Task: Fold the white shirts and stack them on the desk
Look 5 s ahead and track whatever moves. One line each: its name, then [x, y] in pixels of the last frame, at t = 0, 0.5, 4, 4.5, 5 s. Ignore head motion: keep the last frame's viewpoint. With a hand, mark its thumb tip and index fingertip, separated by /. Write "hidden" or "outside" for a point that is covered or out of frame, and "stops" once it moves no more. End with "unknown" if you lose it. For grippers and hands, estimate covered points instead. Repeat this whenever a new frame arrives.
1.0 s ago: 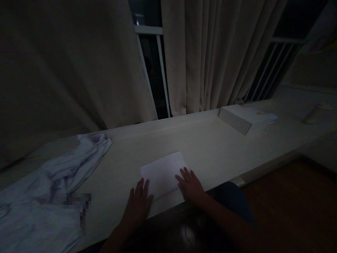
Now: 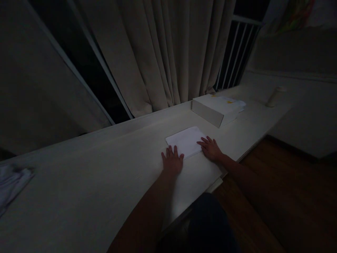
folded white shirt: [186, 142] [190, 141] [185, 152] stops
left hand: [183, 155]/[175, 147] [173, 182]/[169, 169] outside unknown
right hand: [202, 148]/[198, 142] [178, 151]/[181, 140] [142, 213]/[136, 205] unknown

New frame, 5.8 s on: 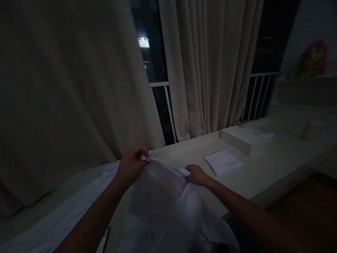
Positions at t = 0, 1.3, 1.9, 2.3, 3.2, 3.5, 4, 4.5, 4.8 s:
white collared long-sleeve shirt: [167, 209] [171, 203] [172, 213] [170, 218] [176, 215] [175, 213] [178, 213] [174, 211] [187, 207]
left hand: [146, 162]/[147, 157] [132, 172]/[128, 173] [136, 170]/[139, 169] [136, 189]/[136, 184] [165, 167]/[167, 162] [156, 168]/[159, 165] [154, 164]/[156, 169] [150, 168]/[155, 168] [166, 187]/[165, 176]
right hand: [187, 179]/[184, 175] [207, 146]/[204, 146] [197, 161]/[191, 159] [184, 170]/[184, 169] [167, 172]/[170, 167] [180, 166]/[179, 166] [176, 171]/[172, 167] [177, 163]/[177, 164] [180, 148]/[181, 150]

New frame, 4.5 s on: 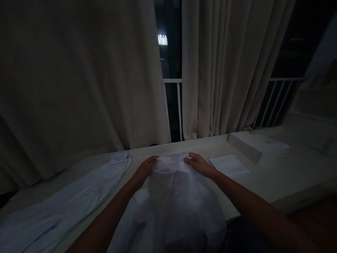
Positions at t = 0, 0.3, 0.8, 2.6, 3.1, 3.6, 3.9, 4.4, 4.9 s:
white collared long-sleeve shirt: [176, 207] [191, 205] [187, 198] [166, 198] [170, 221] [175, 221] [176, 206] [177, 211] [167, 188]
left hand: [157, 161]/[161, 162] [170, 182]/[170, 172] [154, 147]/[153, 147] unknown
right hand: [184, 160]/[183, 161] [189, 145]/[189, 147] [215, 143]/[204, 137] [247, 114]/[244, 114] [244, 123]/[247, 123] [236, 141]/[240, 142] [230, 142]/[233, 145] [229, 166]/[232, 168] [213, 142]/[213, 143]

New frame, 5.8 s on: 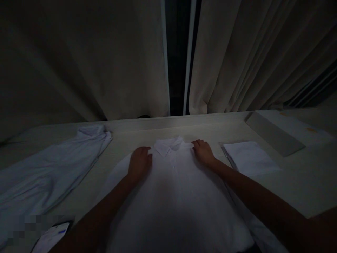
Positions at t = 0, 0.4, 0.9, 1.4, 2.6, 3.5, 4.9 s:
white collared long-sleeve shirt: [171, 198] [174, 198] [179, 183] [179, 179] [175, 180] stops
left hand: [151, 155]/[149, 148] [169, 171]/[164, 161] [179, 145]/[177, 142] [177, 146]/[175, 142] [175, 146]/[175, 143] [154, 141]/[152, 140] [175, 147]/[175, 147]
right hand: [194, 149]/[193, 143] [184, 158]/[182, 154] [182, 146]/[180, 142] [182, 140]/[182, 144] [175, 139]/[177, 138] [182, 133]/[183, 135] unknown

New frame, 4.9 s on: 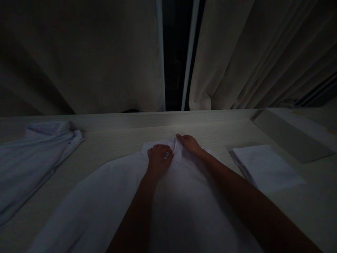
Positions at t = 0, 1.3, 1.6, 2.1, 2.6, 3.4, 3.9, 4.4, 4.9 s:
left hand: [172, 154]/[171, 152] [166, 149]/[168, 142] [158, 148]/[156, 138] [152, 147]/[148, 138] [143, 148]/[139, 138] [165, 148]/[165, 146] [163, 147]/[164, 144] [158, 147]/[158, 144] [142, 148]/[139, 140]

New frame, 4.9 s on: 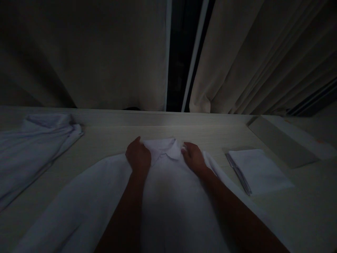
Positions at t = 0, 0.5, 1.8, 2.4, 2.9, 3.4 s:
white collared long-sleeve shirt: [166, 199] [162, 201] [162, 239] stops
left hand: [143, 145]/[140, 137] [147, 144]/[143, 146] outside unknown
right hand: [184, 149]/[184, 143] [184, 144]/[183, 138] outside/[203, 216] unknown

